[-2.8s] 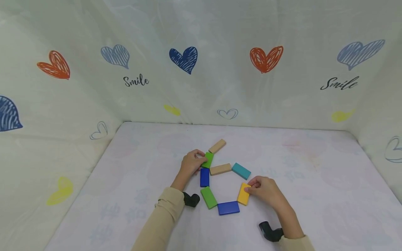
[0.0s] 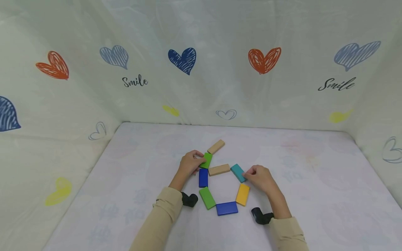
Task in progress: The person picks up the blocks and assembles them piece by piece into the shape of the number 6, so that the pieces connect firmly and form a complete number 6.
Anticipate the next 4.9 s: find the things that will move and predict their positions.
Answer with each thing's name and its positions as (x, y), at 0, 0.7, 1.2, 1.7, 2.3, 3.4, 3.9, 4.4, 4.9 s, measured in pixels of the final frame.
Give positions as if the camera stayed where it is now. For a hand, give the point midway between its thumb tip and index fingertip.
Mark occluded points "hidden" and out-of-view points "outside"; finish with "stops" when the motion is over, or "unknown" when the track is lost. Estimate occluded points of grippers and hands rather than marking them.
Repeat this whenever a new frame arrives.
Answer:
left hand: (202, 160) (202, 159) (202, 160) (202, 160) (202, 160) (202, 160) (202, 160) (202, 159) (205, 168)
right hand: (246, 178) (245, 179) (246, 180) (248, 186) (244, 197) (245, 199) (246, 187) (249, 190) (249, 191)

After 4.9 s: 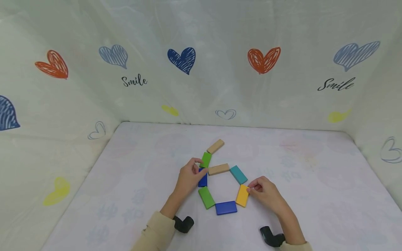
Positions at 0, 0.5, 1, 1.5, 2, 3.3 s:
left hand: (204, 168) (227, 207) (228, 211) (228, 211) (217, 201) (202, 201)

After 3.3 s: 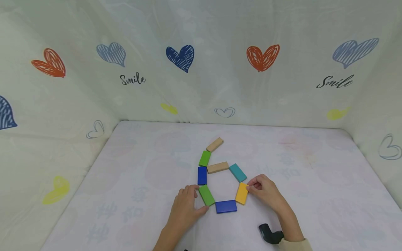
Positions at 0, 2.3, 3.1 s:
left hand: (202, 199) (210, 170) (209, 169)

